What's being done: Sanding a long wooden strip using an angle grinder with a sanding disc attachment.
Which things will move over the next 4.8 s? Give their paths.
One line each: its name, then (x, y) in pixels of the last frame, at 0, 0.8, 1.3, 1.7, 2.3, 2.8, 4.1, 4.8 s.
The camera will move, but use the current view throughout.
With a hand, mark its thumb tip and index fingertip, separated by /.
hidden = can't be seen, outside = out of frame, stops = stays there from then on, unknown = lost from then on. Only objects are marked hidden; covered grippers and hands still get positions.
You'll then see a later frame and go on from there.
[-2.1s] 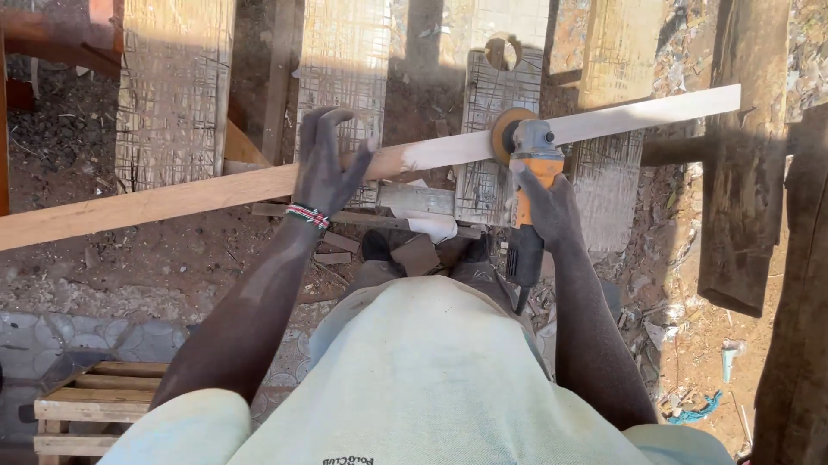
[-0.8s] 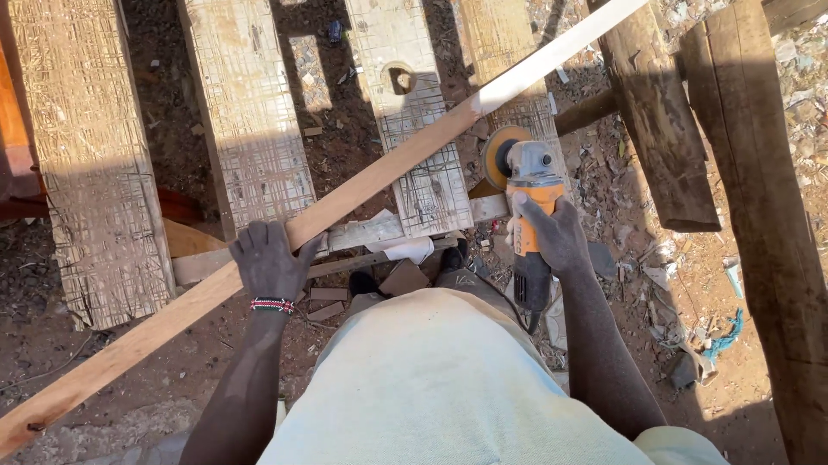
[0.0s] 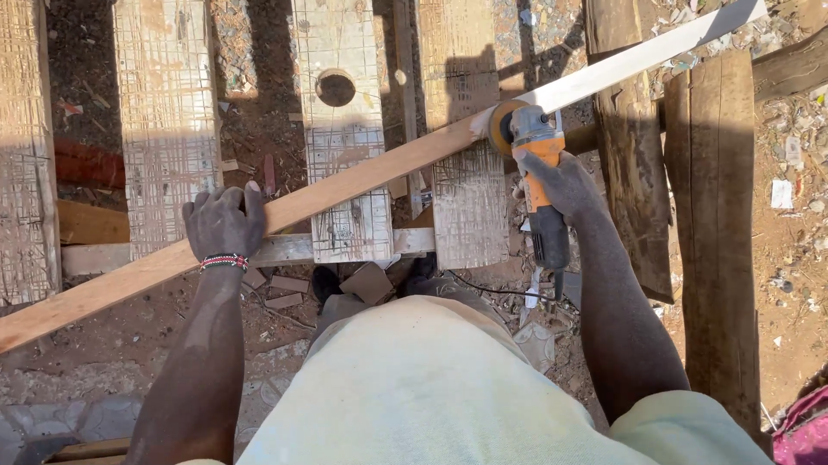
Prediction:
long wooden strip: (323, 194) (332, 190) (343, 189) stops
orange angle grinder with sanding disc: (541, 178) (452, 175) (435, 180) (499, 168) (433, 203) (456, 193) (505, 162) (423, 197)
left hand: (258, 182)/(248, 213) (247, 175)/(247, 202) (245, 182)/(247, 208) (245, 179)/(248, 205) (247, 177)/(247, 203) (247, 178)/(248, 205) (245, 172)/(248, 202) (237, 180)/(242, 184)
right hand: (523, 153)/(529, 171) (423, 155)/(442, 169) (400, 163)/(425, 176) (476, 141)/(490, 163) (399, 193)/(423, 204) (427, 180)/(443, 195) (478, 137)/(490, 156) (391, 189)/(409, 195)

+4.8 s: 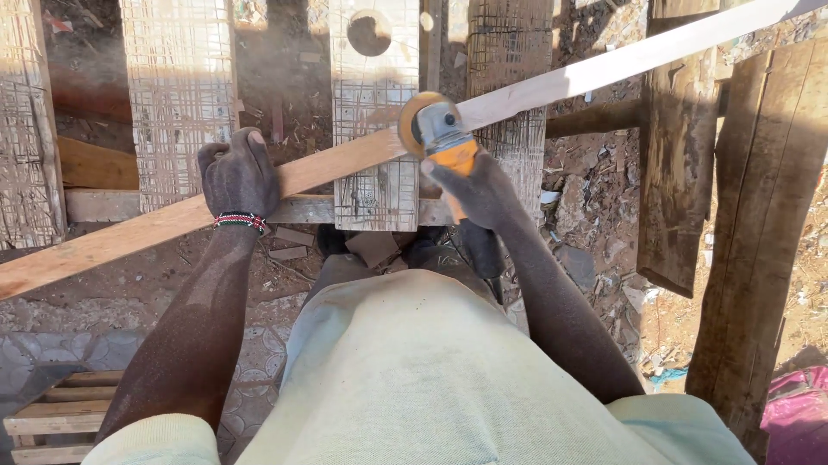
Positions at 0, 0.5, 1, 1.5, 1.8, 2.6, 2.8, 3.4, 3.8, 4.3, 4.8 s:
long wooden strip: (367, 151) (367, 149) (364, 150) (364, 155) (365, 149) (363, 143) (429, 107) (444, 96) (443, 96) (447, 92) (450, 96)
orange angle grinder with sanding disc: (457, 177) (472, 159) (493, 168) (415, 209) (440, 206) (538, 237) (544, 216) (564, 97) (471, 130) (561, 100) (502, 137)
left hand: (252, 136)/(256, 140) (252, 137)/(246, 140) (267, 138)/(255, 139) (256, 135)/(256, 138) (258, 133)/(252, 129) (234, 226)/(193, 197) (308, 192)/(266, 165) (319, 185)/(298, 155) (321, 184)/(287, 161) (327, 183)/(283, 169) (310, 189)/(279, 165)
right hand: (424, 166)/(440, 172) (433, 148)/(453, 154) (454, 156)/(473, 167) (379, 203)/(407, 193) (411, 201)/(428, 208) (516, 210)/(527, 206) (529, 186)/(533, 184) (554, 70)/(559, 93) (448, 113)/(460, 128) (529, 77)/(532, 99) (478, 126)/(485, 138)

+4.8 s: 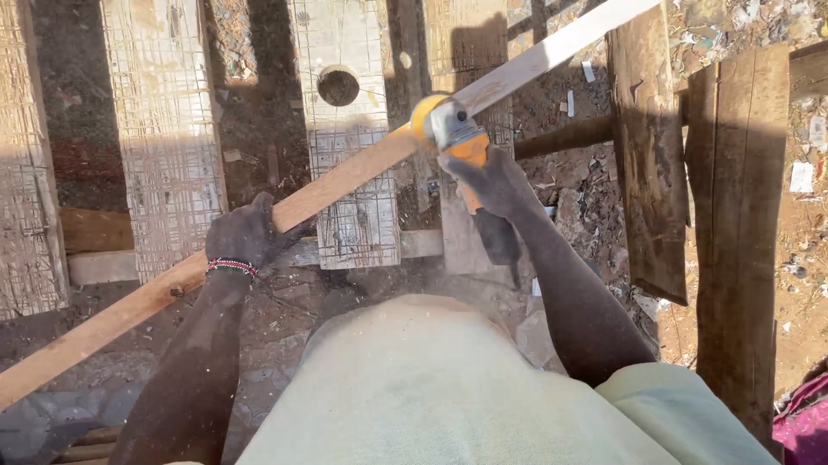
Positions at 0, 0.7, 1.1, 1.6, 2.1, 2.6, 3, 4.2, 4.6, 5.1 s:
orange angle grinder with sanding disc: (470, 168) (438, 179) (483, 147) (460, 146) (417, 187) (541, 121) (531, 129) (465, 167) (473, 168) (408, 204)
left hand: (296, 233)/(266, 213) (305, 229)/(265, 216) (305, 230)/(266, 218) (312, 228)/(266, 222) (312, 227)/(266, 223) (310, 230)/(265, 224) (308, 228)/(264, 222) (307, 232)/(266, 221) (312, 229)/(265, 223) (312, 225)/(267, 220)
right hand: (444, 161)/(455, 170) (422, 169)/(430, 172) (449, 133)/(462, 144) (425, 146)/(441, 147) (384, 187)/(403, 192) (515, 105)/(519, 122) (503, 100)/(510, 119) (441, 163)/(449, 162) (447, 160)/(457, 165) (378, 208)/(396, 203)

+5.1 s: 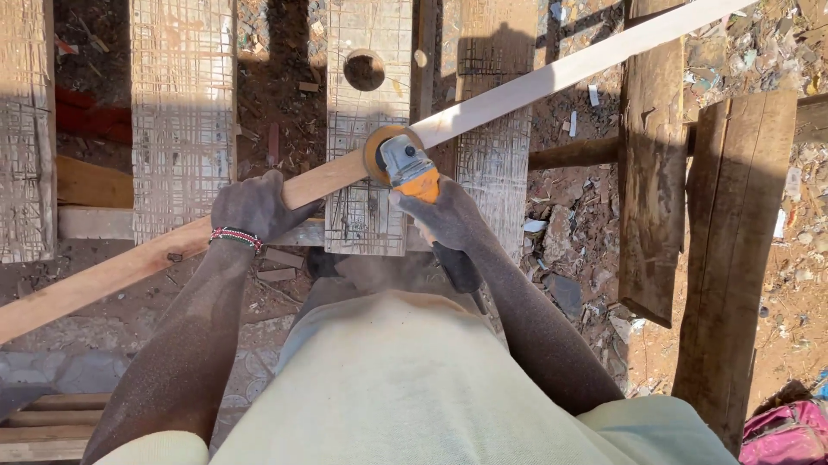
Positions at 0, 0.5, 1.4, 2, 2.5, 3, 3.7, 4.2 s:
long wooden strip: (433, 130) (432, 134) (432, 132) (433, 132) (434, 134) (436, 131) (452, 124) (532, 74)
orange angle grinder with sanding disc: (424, 200) (406, 197) (479, 164) (476, 156) (410, 216) (454, 199) (487, 220) (519, 218)
left hand: (323, 210)/(276, 200) (323, 211)/(276, 200) (325, 211)/(277, 200) (326, 209)/(279, 201) (320, 209)/(279, 200) (319, 211)/(279, 198) (169, 293)/(103, 254) (243, 252)/(208, 218)
right hand: (395, 201)/(411, 199) (379, 190)/(396, 191) (449, 153)/(465, 151) (447, 140)/(461, 146) (379, 214)/(399, 212) (427, 183)/(440, 192) (463, 202)/(468, 218) (489, 187)/(498, 188)

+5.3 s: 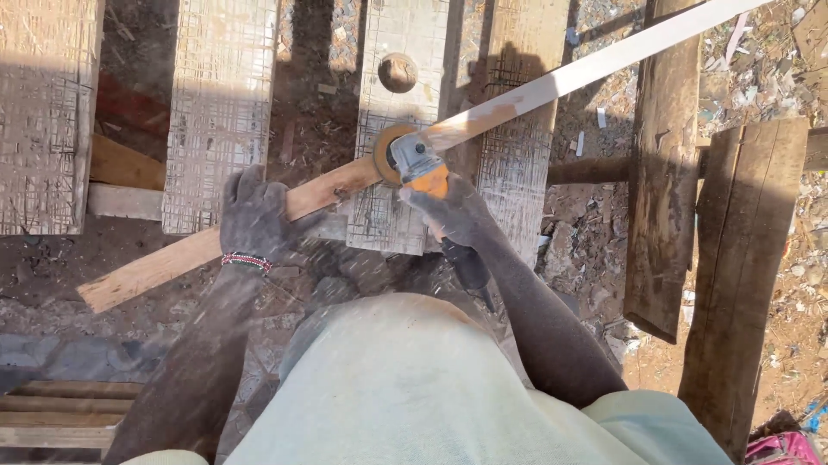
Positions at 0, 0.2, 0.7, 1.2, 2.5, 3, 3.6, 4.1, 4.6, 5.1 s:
long wooden strip: (587, 68) (587, 69) (578, 73) (584, 70) (576, 75) stops
orange angle grinder with sanding disc: (433, 198) (497, 173) (418, 193) (503, 171) (479, 187) (488, 179) (403, 204) (504, 160) (421, 193) (454, 171)
left hand: (302, 219)/(283, 193) (309, 217)/(283, 191) (319, 218)/(284, 192) stops
right hand: (408, 193)/(422, 193) (471, 156)/(483, 155) (386, 190)/(402, 186) (469, 156)/(487, 156) (456, 175)/(466, 170) (462, 171)/(471, 177) (380, 202)/(391, 198) (471, 138)/(492, 133) (395, 190)/(409, 190) (420, 160)/(434, 167)

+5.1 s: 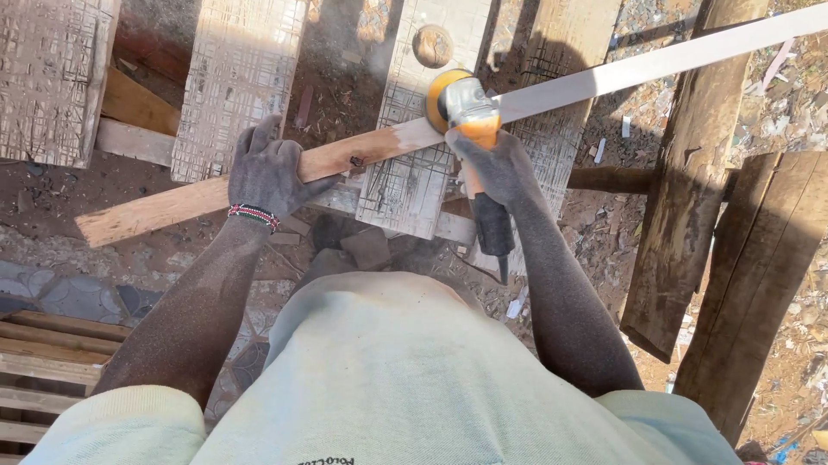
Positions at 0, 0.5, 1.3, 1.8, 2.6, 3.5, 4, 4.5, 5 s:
long wooden strip: (618, 75) (620, 72) (623, 74) (620, 73) (590, 76) (467, 108) (544, 88) (574, 78) (538, 86)
orange angle grinder with sanding disc: (479, 155) (510, 174) (479, 189) (595, 139) (457, 188) (389, 222) (420, 217) (384, 207) (243, 246)
left hand: (333, 184)/(296, 155) (334, 184)/(297, 153) (331, 184)/(295, 155) (330, 185)/(291, 163) (212, 223)/(164, 160) (30, 125)/(79, 121) (176, 276)/(125, 214) (157, 255)/(107, 221) (152, 251)/(107, 224)
right hand: (445, 139)/(458, 148) (484, 162)/(495, 159) (451, 180)/(468, 175) (576, 108)/(569, 130) (427, 159)/(450, 156) (371, 194)/(377, 212) (402, 191)/(413, 208) (341, 177)/(378, 176) (207, 249)/(251, 245)

